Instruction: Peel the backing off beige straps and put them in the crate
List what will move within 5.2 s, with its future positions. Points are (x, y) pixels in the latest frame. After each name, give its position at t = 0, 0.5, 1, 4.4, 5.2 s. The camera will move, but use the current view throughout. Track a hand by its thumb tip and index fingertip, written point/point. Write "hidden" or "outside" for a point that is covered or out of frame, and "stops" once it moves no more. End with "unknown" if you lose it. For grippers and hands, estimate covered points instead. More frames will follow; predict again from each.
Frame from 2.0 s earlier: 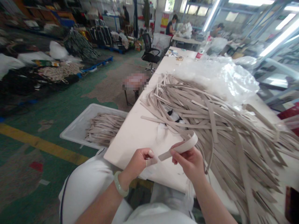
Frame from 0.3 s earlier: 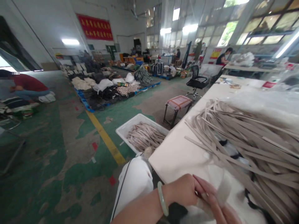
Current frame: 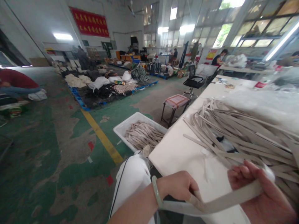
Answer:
beige strap: (238, 197) (236, 199) (223, 190) (213, 175) (155, 140)
clear plastic backing strip: (182, 208) (183, 206) (183, 187) (194, 164) (144, 136)
left hand: (208, 217)/(204, 205) (207, 208)/(209, 202) (192, 185)/(191, 187) (186, 167)/(198, 162) (133, 122)/(135, 123)
right hand: (260, 173)/(245, 165) (215, 193)/(199, 184) (298, 181)/(264, 179) (251, 157)/(245, 168) (174, 140)/(172, 144)

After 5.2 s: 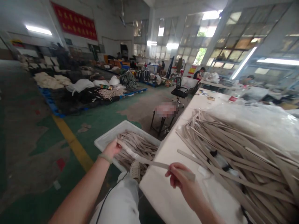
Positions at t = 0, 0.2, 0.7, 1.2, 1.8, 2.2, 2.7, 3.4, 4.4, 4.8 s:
beige strap: (147, 162) (136, 145) hidden hidden hidden hidden hidden hidden hidden hidden
clear plastic backing strip: (132, 154) (130, 140) hidden hidden hidden hidden hidden hidden hidden hidden
clear plastic backing strip: hidden hidden (215, 194) outside (181, 174) (211, 208) outside outside outside outside
left hand: (119, 136)/(121, 137) (116, 126)/(117, 127) (193, 182)/(192, 175) outside (167, 159)/(162, 159) (215, 204)/(206, 196) outside outside outside outside
right hand: (172, 166)/(170, 168) (172, 157)/(173, 156) outside/(234, 216) (234, 214)/(219, 187) (229, 197)/(223, 203) (239, 223)/(231, 203) outside outside outside outside

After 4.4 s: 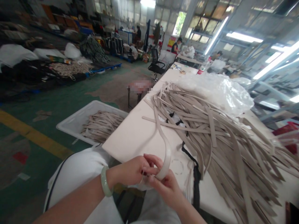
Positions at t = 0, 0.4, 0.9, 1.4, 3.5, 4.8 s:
beige strap: (168, 152) (191, 154) (201, 158) (197, 169) (204, 149) (190, 167)
clear plastic backing strip: (144, 182) (142, 181) (133, 180) (131, 180) hidden (144, 179)
left hand: (157, 186)/(153, 186) (152, 187)/(151, 183) (149, 173)/(144, 176) (149, 170)/(146, 173) unknown
right hand: (152, 175)/(146, 165) (175, 157)/(162, 152) (178, 153)/(168, 153) (162, 165)/(160, 162) (192, 153)/(196, 158) (190, 153)/(173, 164)

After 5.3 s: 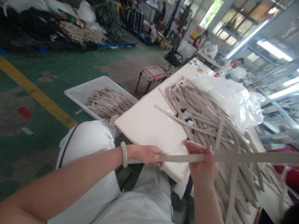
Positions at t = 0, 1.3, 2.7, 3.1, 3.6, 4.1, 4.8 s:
beige strap: (220, 158) (174, 141) (169, 115) (154, 105) (110, 113) hidden hidden
beige strap: (192, 127) (192, 127) (192, 127) (192, 127) (192, 127) (192, 127) (200, 129)
clear plastic backing strip: (156, 159) (160, 143) (150, 117) (142, 115) (99, 113) hidden hidden
left hand: (162, 165)/(161, 170) (164, 145)/(159, 153) (143, 108)/(146, 108) (144, 112)/(143, 111) (81, 85)/(83, 86) unknown
right hand: (208, 146)/(191, 145) (164, 176)/(159, 165) (194, 94)/(192, 95) (170, 79)/(161, 92) (138, 91)/(139, 97) (162, 121)/(164, 123) (180, 135)/(178, 136)

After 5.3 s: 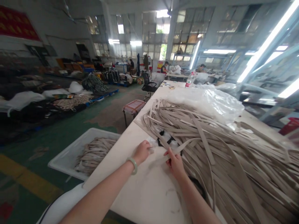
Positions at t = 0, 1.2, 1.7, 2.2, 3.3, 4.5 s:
beige strap: (196, 139) (187, 145) (195, 147) (204, 149) (203, 161) (174, 158)
clear plastic backing strip: (152, 146) (117, 133) (52, 161) (137, 176) (137, 192) (131, 201)
left hand: (153, 152)/(152, 149) (117, 131)/(117, 132) outside/(7, 143) (151, 179)/(145, 179) (158, 181)/(159, 182) (151, 187)/(142, 193)
right hand: (169, 148)/(166, 156) (155, 164)/(157, 168) unknown

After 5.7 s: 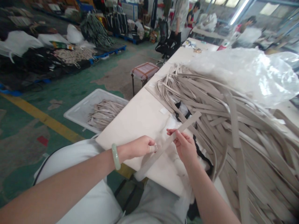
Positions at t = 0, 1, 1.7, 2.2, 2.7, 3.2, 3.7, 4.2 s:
beige strap: (161, 149) (156, 158) (175, 121) (161, 117) (139, 128) (170, 139) (92, 143) (83, 116)
clear plastic backing strip: (149, 164) (148, 169) (162, 127) (156, 124) (134, 132) (151, 144) (87, 139) (67, 113)
left hand: (164, 150)/(155, 155) (163, 150)/(156, 151) (161, 138)/(158, 143) (157, 124)/(158, 126) (179, 143)/(174, 142) (158, 145)/(147, 152) (92, 100)/(98, 108) (52, 98)/(61, 101)
right hand: (176, 130)/(172, 130) (174, 134)/(169, 136) unknown

